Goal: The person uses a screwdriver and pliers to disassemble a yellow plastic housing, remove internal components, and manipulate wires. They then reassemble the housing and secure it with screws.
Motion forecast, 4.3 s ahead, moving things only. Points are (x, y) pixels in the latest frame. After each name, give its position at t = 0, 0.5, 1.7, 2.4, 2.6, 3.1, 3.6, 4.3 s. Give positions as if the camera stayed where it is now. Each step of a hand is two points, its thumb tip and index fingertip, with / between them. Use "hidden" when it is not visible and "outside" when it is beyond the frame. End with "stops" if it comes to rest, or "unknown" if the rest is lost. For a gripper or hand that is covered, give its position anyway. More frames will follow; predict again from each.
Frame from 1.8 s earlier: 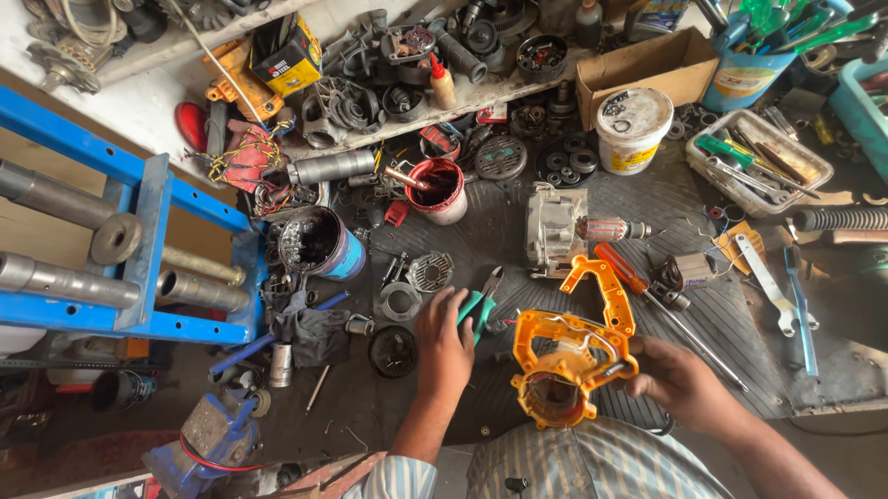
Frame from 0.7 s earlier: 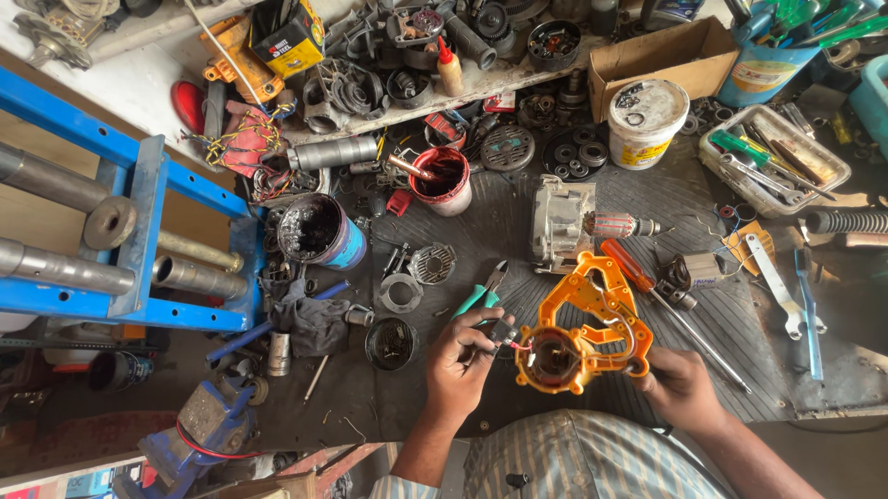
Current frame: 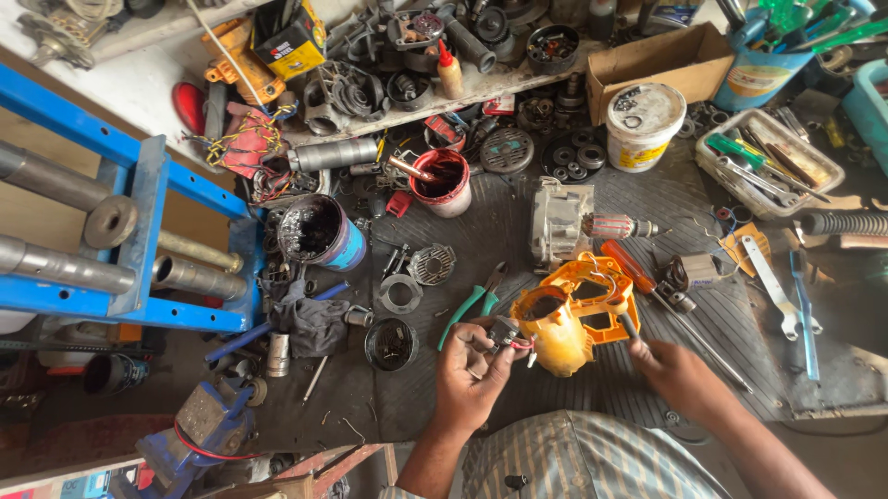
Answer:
yellow plastic motor housing: (558, 326) (521, 316) stops
black switch with red wire: (502, 333) (518, 354) (555, 426) (557, 448) (567, 451) (676, 412) (716, 380) (610, 375)
left hand: (510, 355)/(491, 342) (517, 370)/(506, 357) (532, 439)/(534, 431) (534, 452)/(532, 443) (528, 453)/(527, 438) (557, 404)/(570, 378) (677, 376)/(670, 365) (623, 373)/(612, 362)
right hand: (627, 341)/(640, 368) (660, 337)/(667, 309) (569, 435)/(564, 405) (560, 469)/(558, 424) (567, 467)/(568, 427) (679, 425)/(672, 389) (701, 388)/(686, 350) (755, 172)/(778, 171)

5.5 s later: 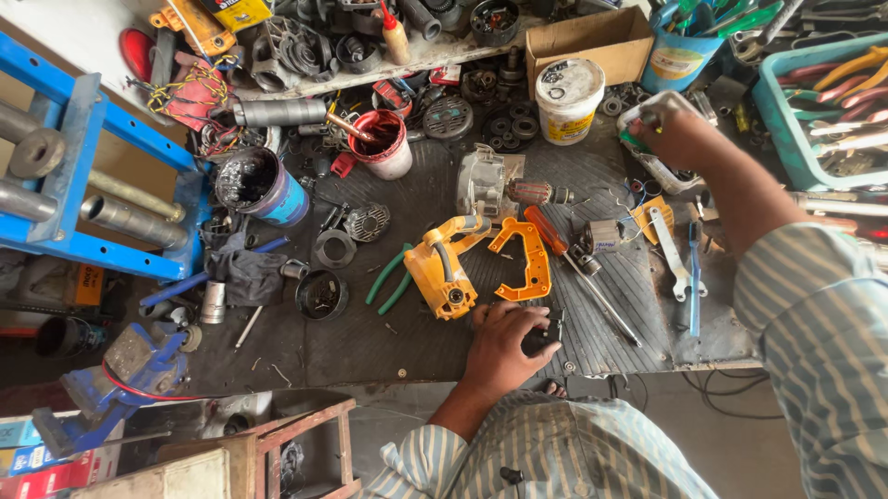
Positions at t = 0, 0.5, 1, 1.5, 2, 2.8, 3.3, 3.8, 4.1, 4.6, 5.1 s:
black switch with red wire: (541, 337) (541, 332) (543, 340) (540, 340) (540, 339) (538, 342) (540, 341) (537, 344) (531, 349) (559, 339) (569, 339)
green-handled screwdriver: (634, 140) (642, 128) (591, 277) (560, 307) (554, 315) (547, 325) (546, 333) (544, 333) (542, 333) (539, 332) hidden
left hand: (555, 348)/(543, 321) (550, 347)/(546, 307) (558, 351)/(551, 321) (557, 349)/(547, 325) (558, 349)/(547, 325) (556, 349)/(543, 328) (553, 349)/(540, 333) (553, 349)/(541, 330) (549, 344)/(530, 318) (524, 339)/(527, 325) (526, 345)/(522, 334)
right hand: (608, 118)/(636, 104) (623, 126)/(621, 100) (612, 266)/(594, 261) (566, 289)/(551, 272) (560, 293)/(543, 279) (540, 297)/(531, 308) (518, 301)/(524, 316) (525, 311)/(535, 332) (523, 319)/(529, 325) (556, 356)/(549, 320) (562, 351)/(553, 326)

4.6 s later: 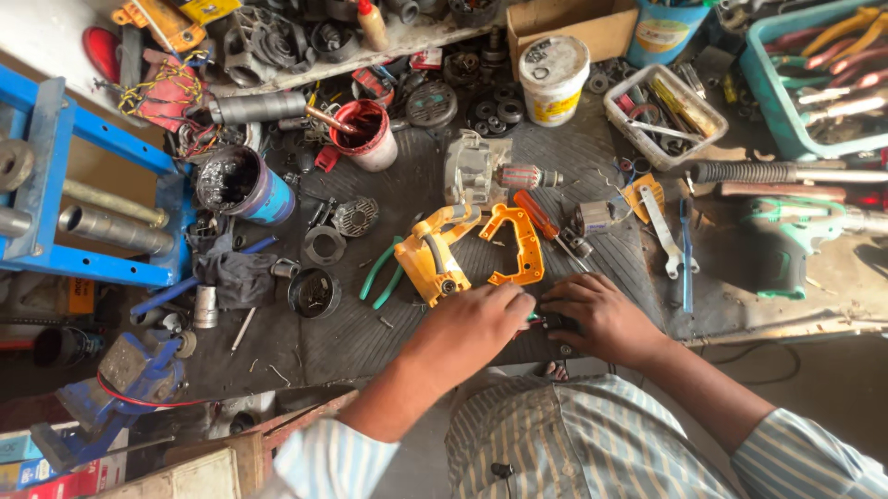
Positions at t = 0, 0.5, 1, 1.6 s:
left hand: (518, 325)/(520, 311) (520, 330)/(516, 320) (521, 335)/(518, 333) (579, 268)/(576, 265)

